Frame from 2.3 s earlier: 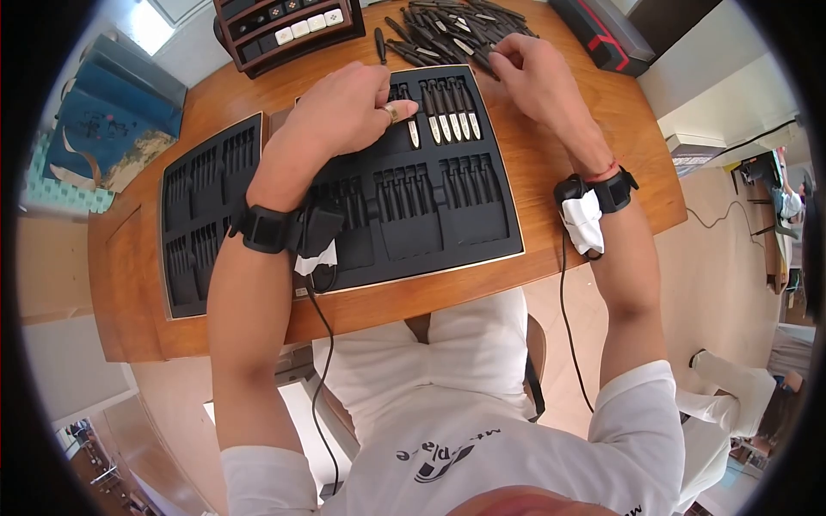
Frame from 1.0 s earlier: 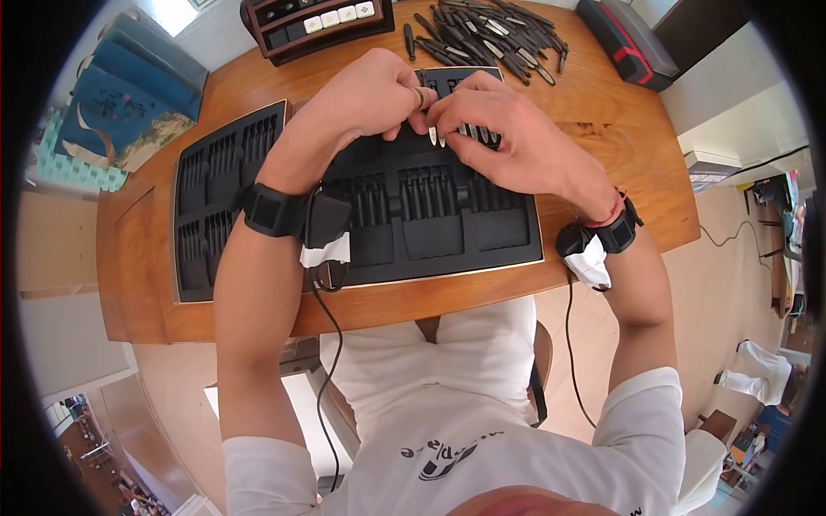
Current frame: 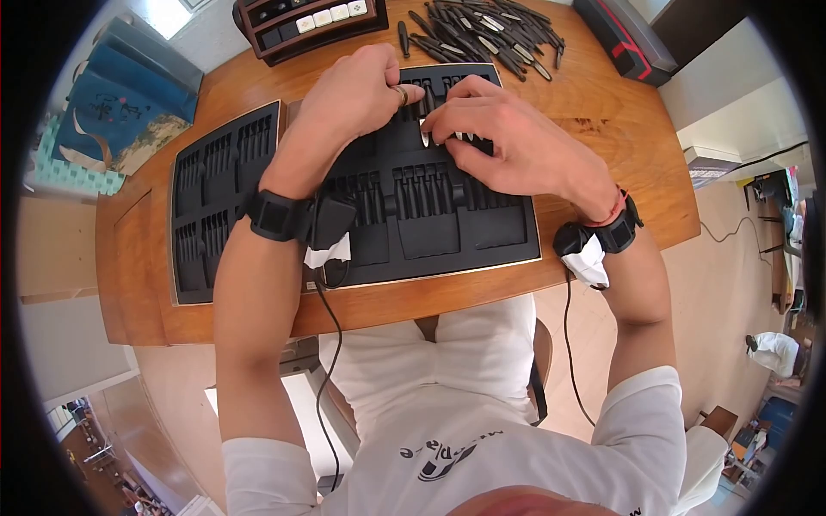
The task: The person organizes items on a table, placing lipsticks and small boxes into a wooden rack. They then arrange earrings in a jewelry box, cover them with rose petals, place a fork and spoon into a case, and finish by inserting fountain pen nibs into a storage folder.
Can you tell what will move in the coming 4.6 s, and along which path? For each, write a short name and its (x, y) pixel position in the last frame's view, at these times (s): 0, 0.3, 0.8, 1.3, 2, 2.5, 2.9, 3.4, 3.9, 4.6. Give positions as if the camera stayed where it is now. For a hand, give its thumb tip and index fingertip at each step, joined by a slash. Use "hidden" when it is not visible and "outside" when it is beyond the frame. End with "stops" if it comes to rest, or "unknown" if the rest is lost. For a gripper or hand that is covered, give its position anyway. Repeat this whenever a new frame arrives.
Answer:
black pen nib with silver tip: hidden hidden (537, 52) (465, 30) (412, 125) (410, 126) (411, 124) (414, 120) stops
left hand: (413, 93)/(383, 85) (415, 95)/(383, 88) (415, 90)/(384, 90) (422, 47)/(407, 71) (422, 97)/(401, 113) (418, 99)/(397, 115) (413, 94)/(383, 95) (411, 96)/(365, 91) (411, 97)/(363, 93) (434, 125)/(376, 95)
right hand: (461, 146)/(441, 139) (455, 150)/(443, 146) (547, 57)/(554, 59) (488, 53)/(491, 65) (442, 134)/(436, 129) (440, 156)/(428, 146) (439, 158)/(425, 145) (466, 96)/(461, 88) (519, 69)/(527, 74) (524, 74)/(532, 82)

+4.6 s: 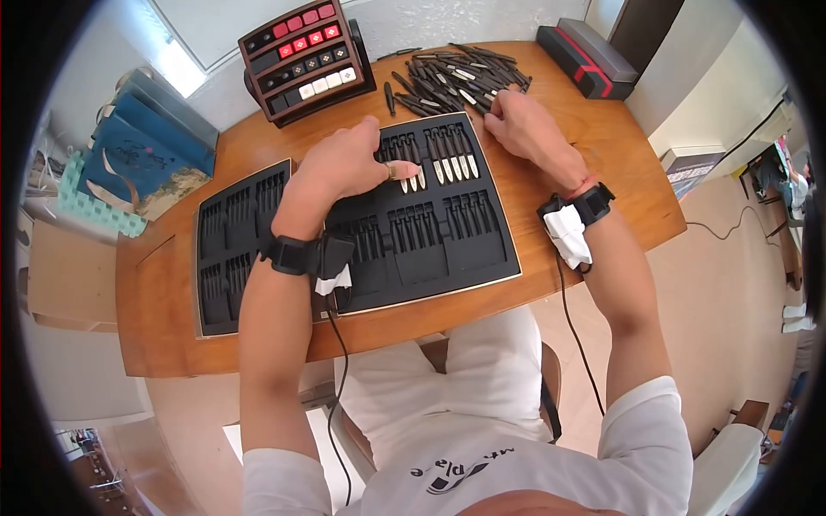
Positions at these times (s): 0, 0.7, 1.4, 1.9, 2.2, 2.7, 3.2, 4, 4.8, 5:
black pen nib with silver tip: hidden (487, 110) (434, 114) (403, 142) (391, 158) (391, 170) stops
black pen nib with silver tip: hidden hidden hidden hidden hidden hidden hidden (463, 103) (410, 124) (402, 139)
left hand: (417, 172)/(369, 151) (421, 152)/(369, 150) (409, 101)/(407, 94) (399, 146)/(390, 150) (378, 158)/(381, 169) (396, 156)/(370, 172) (394, 150)/(354, 165) (392, 155)/(345, 162) (375, 122)/(370, 90) (373, 145)/(372, 145)
right hand: (492, 116)/(501, 121) (494, 119)/(504, 124) (453, 128)/(454, 131) (448, 100)/(440, 108) (449, 104)/(443, 112) (446, 108)/(442, 117) (470, 87)/(468, 93) (472, 114)/(476, 112) (435, 128)/(433, 126) (431, 134)/(428, 126)

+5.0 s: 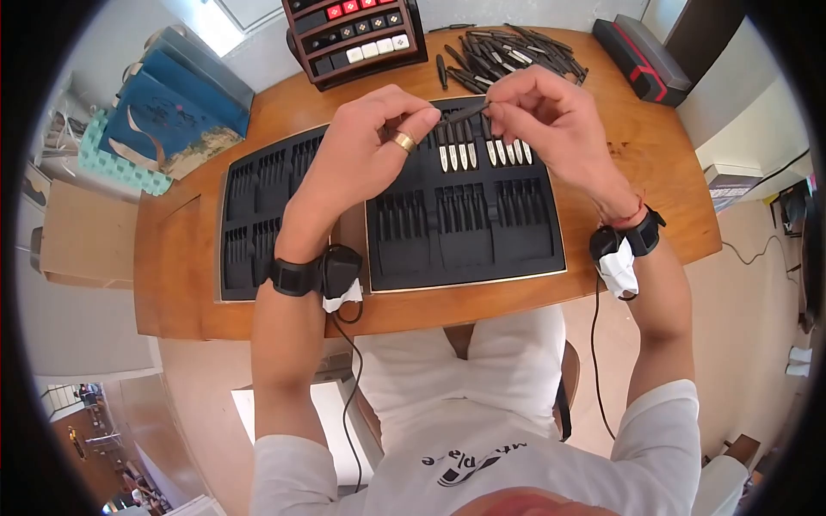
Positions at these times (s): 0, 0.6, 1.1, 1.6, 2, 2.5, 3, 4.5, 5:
black pen nib with silver tip: (463, 114) (435, 129) (433, 146) (433, 146) (436, 146) hidden hidden (433, 145) (433, 145)
black pen nib with silver tip: hidden hidden hidden hidden hidden (546, 89) (563, 46) (476, 100) (413, 149)
left hand: (431, 115)/(429, 116) (434, 141)/(430, 152) (433, 159)/(421, 160) (438, 160)/(432, 127) (440, 160)/(432, 128) (462, 168)/(453, 127) (485, 214)/(475, 144) (456, 74)/(454, 86) (414, 124)/(403, 142)
right hand: (496, 112)/(492, 103) (487, 113)/(482, 103) (473, 166)/(453, 136) (485, 140)/(461, 115) (553, 86)/(558, 79) (555, 89)/(563, 91) (574, 65)/(574, 71) (505, 95)/(498, 114) (502, 98)/(498, 110)

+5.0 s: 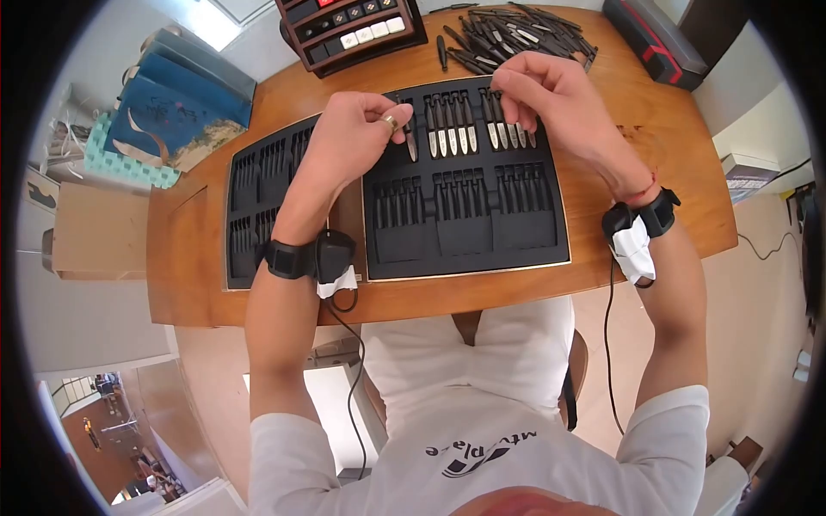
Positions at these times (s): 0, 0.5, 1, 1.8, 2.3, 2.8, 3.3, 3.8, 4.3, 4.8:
black pen nib with silver tip: hidden hidden hidden (548, 66) (442, 127) (390, 127) (397, 136) stops
black pen nib with silver tip: hidden hidden hidden hidden hidden hidden hidden hidden (556, 62) (487, 47)
left hand: (409, 109)/(400, 127) (417, 119)/(392, 129) (410, 127)/(404, 119) (407, 141)/(407, 114) (432, 151)/(432, 126) (390, 132)/(388, 146) (398, 135)/(385, 151) (400, 139)/(399, 114) (398, 138)/(397, 115) (401, 110)/(406, 108)
right hand: (499, 79)/(495, 91) (499, 76)/(498, 91) (549, 55)/(551, 56) (553, 50)/(558, 57) (471, 100)/(483, 116) (522, 56)/(528, 69) (520, 59)/(527, 74) (533, 50)/(538, 65) (569, 66)/(585, 72) (516, 69)/(519, 81)

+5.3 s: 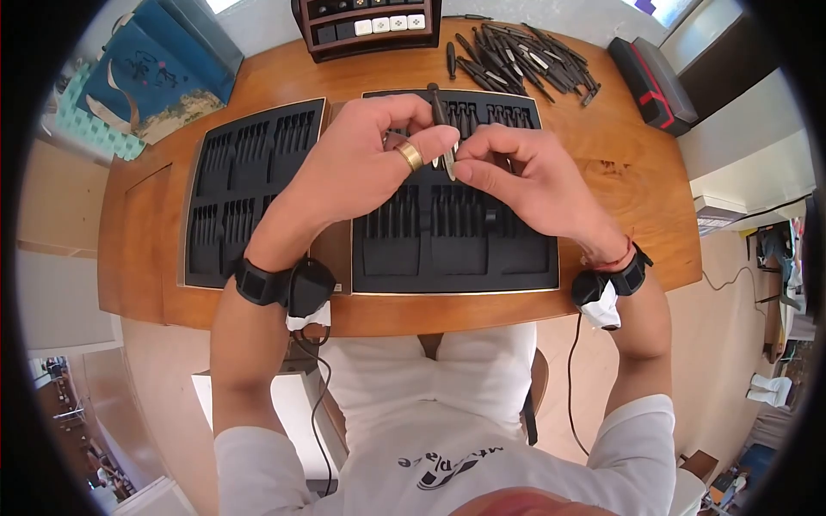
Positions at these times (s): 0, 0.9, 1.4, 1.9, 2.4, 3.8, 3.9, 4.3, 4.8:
black pen nib with silver tip: (443, 132) (392, 138) stops
black pen nib with silver tip: hidden hidden hidden hidden (588, 91) (375, 136) (379, 137) stops
left hand: (446, 132)/(432, 146) (385, 135)/(367, 140) (388, 134)/(377, 133) (389, 143)/(387, 117) (393, 148)/(386, 120) (373, 111)/(360, 124) (378, 117)/(366, 127) (382, 123)/(366, 133) (380, 123)/(363, 127)
right hand: (463, 166)/(463, 168) (523, 101)/(523, 105) (554, 82)/(553, 92) (580, 91)/(587, 97) (593, 103)/(603, 111) (511, 112)/(516, 112) stops

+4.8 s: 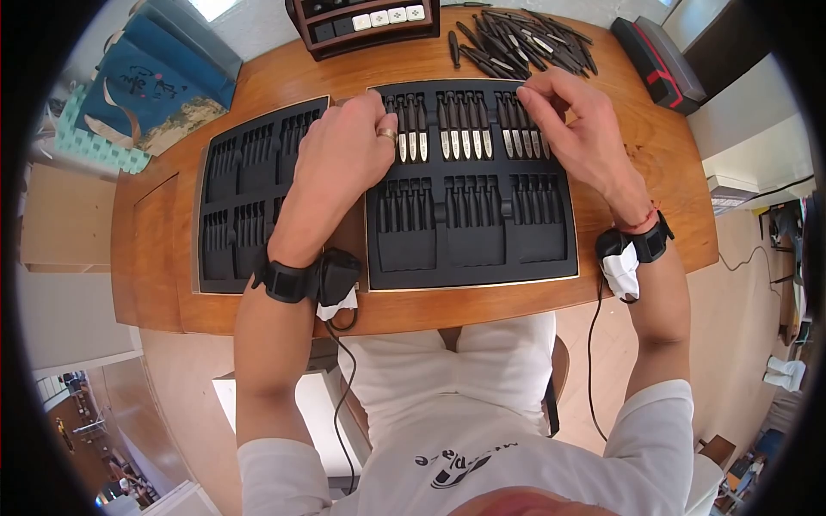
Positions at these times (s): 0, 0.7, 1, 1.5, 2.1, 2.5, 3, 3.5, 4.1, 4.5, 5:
black pen nib with silver tip: (454, 49) (454, 49) (449, 43) (426, 62) (387, 99) (381, 125) (379, 137) (382, 137) (382, 143) hidden hidden
black pen nib with silver tip: hidden hidden hidden hidden hidden hidden hidden hidden (546, 60) (478, 70) (463, 133)
left hand: (388, 117)/(371, 122) (386, 129)/(383, 113) (391, 143)/(383, 114) (382, 136)/(378, 106) (385, 120)/(375, 113) (388, 116)/(362, 143) (385, 134)/(361, 122) (379, 138)/(366, 137) (369, 142)/(364, 139) (408, 107)/(399, 86) (436, 139)/(448, 116)
right hand: (524, 95)/(528, 95) (521, 63)/(522, 62) (445, 55)/(467, 52) (461, 68)/(492, 64) (409, 91)/(425, 106) (444, 76)/(447, 78) (452, 71)/(454, 70) (565, 24)/(566, 36) (562, 64)/(566, 65) (526, 81)/(525, 88) (493, 131)/(496, 142)

